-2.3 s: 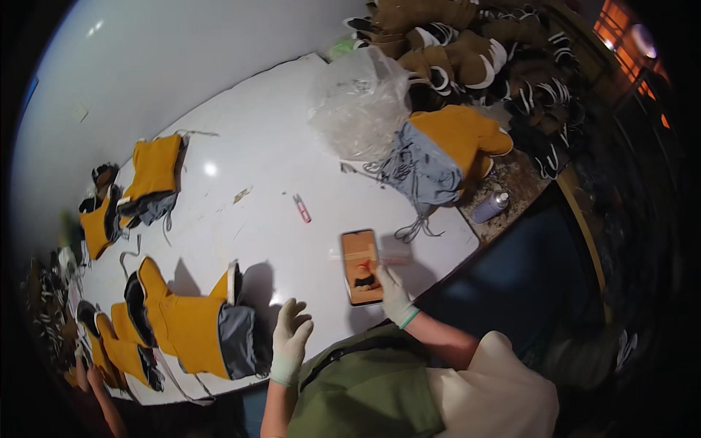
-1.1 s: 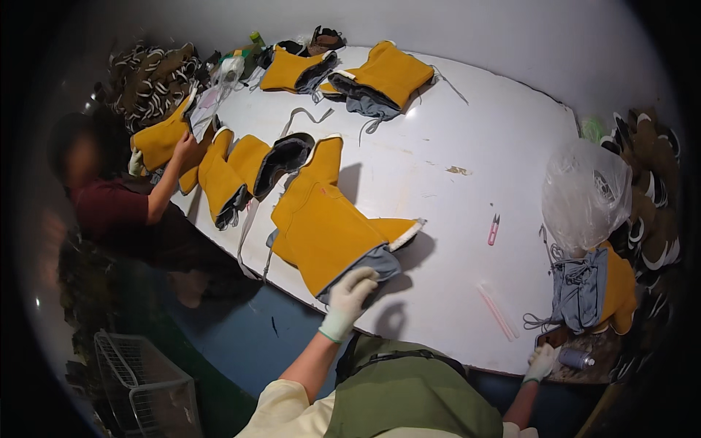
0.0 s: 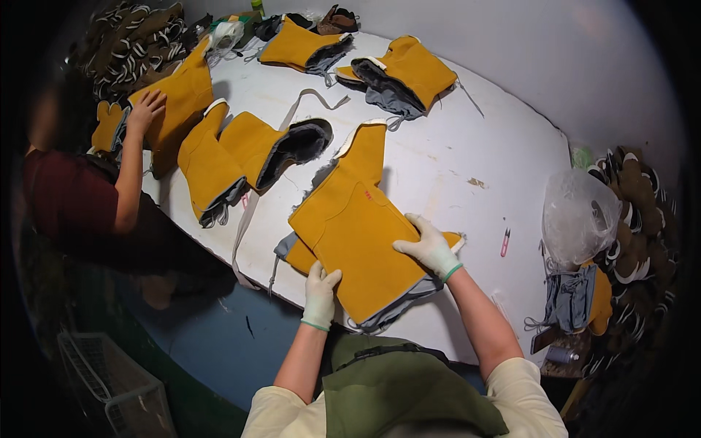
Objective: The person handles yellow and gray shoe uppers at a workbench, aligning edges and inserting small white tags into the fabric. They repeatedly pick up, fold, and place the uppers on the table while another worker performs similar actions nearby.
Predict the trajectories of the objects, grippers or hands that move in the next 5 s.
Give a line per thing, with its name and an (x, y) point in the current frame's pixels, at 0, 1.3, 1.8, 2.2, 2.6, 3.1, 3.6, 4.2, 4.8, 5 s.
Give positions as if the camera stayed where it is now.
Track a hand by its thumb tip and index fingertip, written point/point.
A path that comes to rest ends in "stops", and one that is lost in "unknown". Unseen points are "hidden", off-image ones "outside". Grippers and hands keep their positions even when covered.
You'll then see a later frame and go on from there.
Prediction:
yellow boot upper with gray cuff: (356, 241) (457, 259) (338, 236) (262, 243) (290, 262) (359, 239) (295, 186) (250, 262) (307, 279) (313, 287)
left hand: (338, 270)/(333, 254) (433, 281)/(416, 257) (296, 236)/(300, 233) (211, 246)/(223, 246) (238, 230)/(235, 234) (370, 200)/(350, 197) (240, 168)/(258, 176) (218, 289)/(234, 272) (264, 304)/(280, 289) (273, 308)/(290, 292)
right hand: (396, 244)/(407, 217) (492, 274)/(490, 261) (432, 259)/(440, 245) (426, 256)/(446, 238) (435, 237)/(436, 227) (435, 234)/(435, 224) (437, 238)/(441, 224) (424, 243)/(423, 232) (360, 283)/(374, 246) (362, 283)/(378, 250)

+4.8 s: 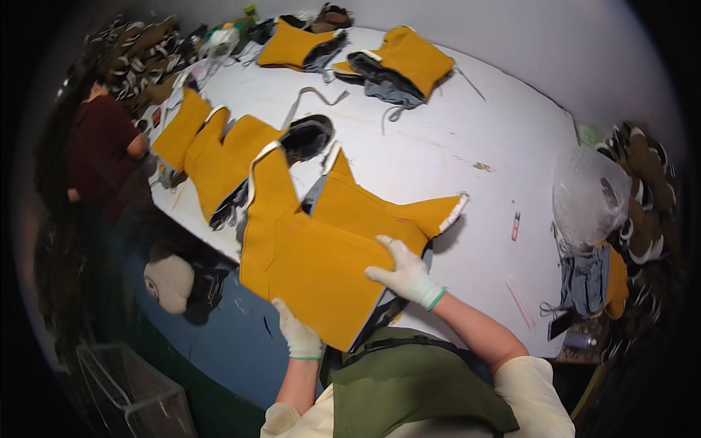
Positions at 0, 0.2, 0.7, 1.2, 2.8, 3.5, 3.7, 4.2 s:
yellow boot upper with gray cuff: (314, 272) (321, 280) (356, 245) (358, 239) (355, 238) (342, 223) stops
left hand: (274, 299)/(290, 284) (283, 303)/(300, 287) (332, 268)/(339, 261) (343, 265)/(346, 261) (343, 264)/(346, 259) (317, 236)/(327, 234) (313, 242)/(322, 241) (397, 257)/(375, 243)
right hand: (367, 273)/(380, 236) (369, 274)/(385, 240) (409, 231)/(421, 210) (413, 228)/(420, 211) (361, 227)/(372, 198) (542, 277)/(539, 270) (597, 301)/(597, 304) (605, 285)/(600, 284)

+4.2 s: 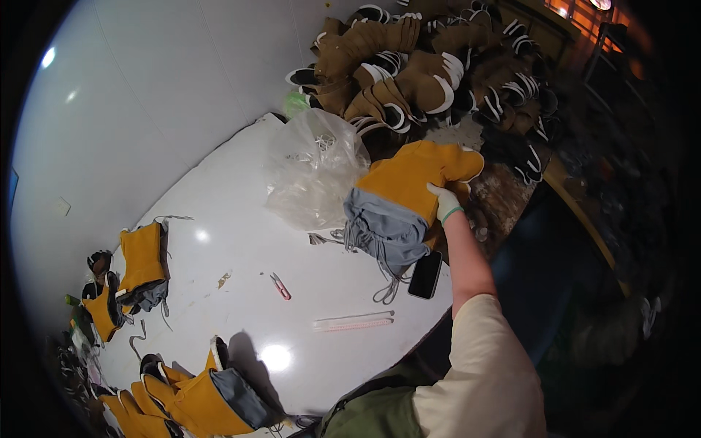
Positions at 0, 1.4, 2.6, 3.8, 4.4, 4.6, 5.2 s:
yellow boot upper with gray cuff: (403, 188) (183, 398) outside (141, 411) (191, 413) (197, 417) (204, 399)
left hand: (210, 419)/(205, 416) (191, 410)/(192, 396) outside/(174, 434) (173, 423)/(155, 403) (165, 415)/(157, 405) (162, 414)/(157, 405) (172, 419)/(177, 408)
right hand: (427, 182)/(427, 184) (193, 383)/(185, 363) (179, 437)/(157, 424) (167, 430)/(161, 391) (214, 401)/(204, 385) (215, 398)/(202, 384) (224, 375)/(210, 369)

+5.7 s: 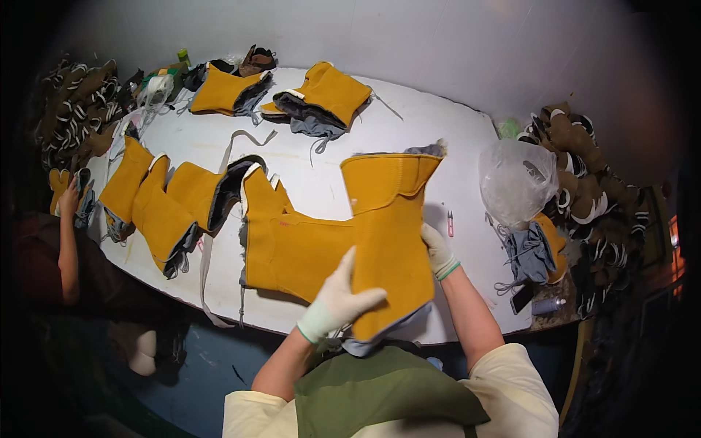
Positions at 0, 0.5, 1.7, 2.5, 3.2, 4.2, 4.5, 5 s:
yellow boot upper with gray cuff: (389, 246) (434, 244) (387, 247) (354, 239) (333, 239) (335, 238) (339, 239) (334, 245)
small white tag: hidden (445, 191) (359, 217) (307, 210) (273, 221) (273, 226) (278, 224) (275, 231)
left hand: (385, 290)/(364, 245) (430, 309)/(429, 264) (349, 226)/(342, 203) (302, 224)/(281, 206) (271, 232)/(261, 222) (273, 235)/(261, 226) stops
right hand: (422, 230)/(399, 222) (440, 226)/(405, 227) (404, 215)/(379, 219) (367, 200)/(348, 210) (341, 203)/(326, 217) stops

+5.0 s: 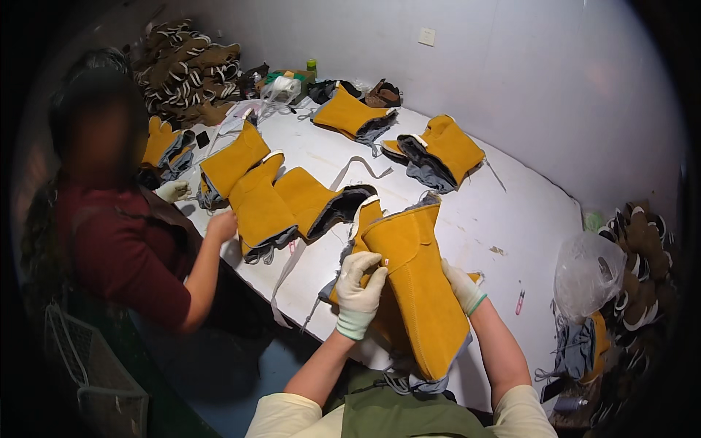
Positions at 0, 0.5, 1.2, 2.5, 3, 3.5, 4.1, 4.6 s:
yellow boot upper with gray cuff: (422, 290) (423, 297) (422, 298) (430, 300) (449, 296) (443, 300) stops
left hand: (383, 270)/(377, 258) (382, 279)/(385, 265) (384, 282)/(383, 270) (351, 295)/(352, 293) (260, 333)/(258, 330) (256, 343)/(256, 340) (259, 340)/(259, 338) (264, 343)/(255, 331)
right hand: (440, 258)/(422, 264) (443, 261)/(424, 268) (441, 265)/(422, 271) (457, 270)/(435, 273) (479, 271)/(462, 271) (474, 273)/(459, 275) (475, 278)/(465, 283) (474, 280)/(465, 288)

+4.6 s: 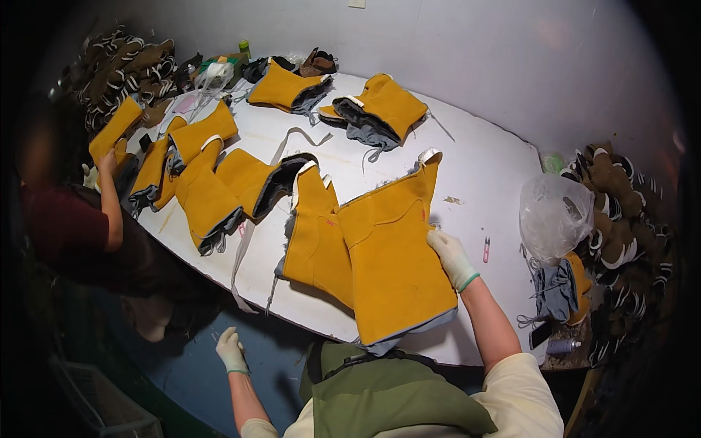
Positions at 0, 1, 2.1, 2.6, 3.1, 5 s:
yellow boot upper with gray cuff: (396, 261) (406, 253) (251, 297) (295, 262) (349, 241) (321, 235)
left hand: (237, 334)/(227, 324) (259, 293)/(265, 296) (189, 299)/(175, 273) (216, 242)/(206, 214) (297, 202)/(287, 184) (273, 192)/(261, 174)
right hand: (428, 233)/(421, 242) (446, 248)/(435, 248) (350, 386)/(333, 378) (350, 322)/(364, 286) (389, 283)/(398, 261) (532, 282)/(530, 278)

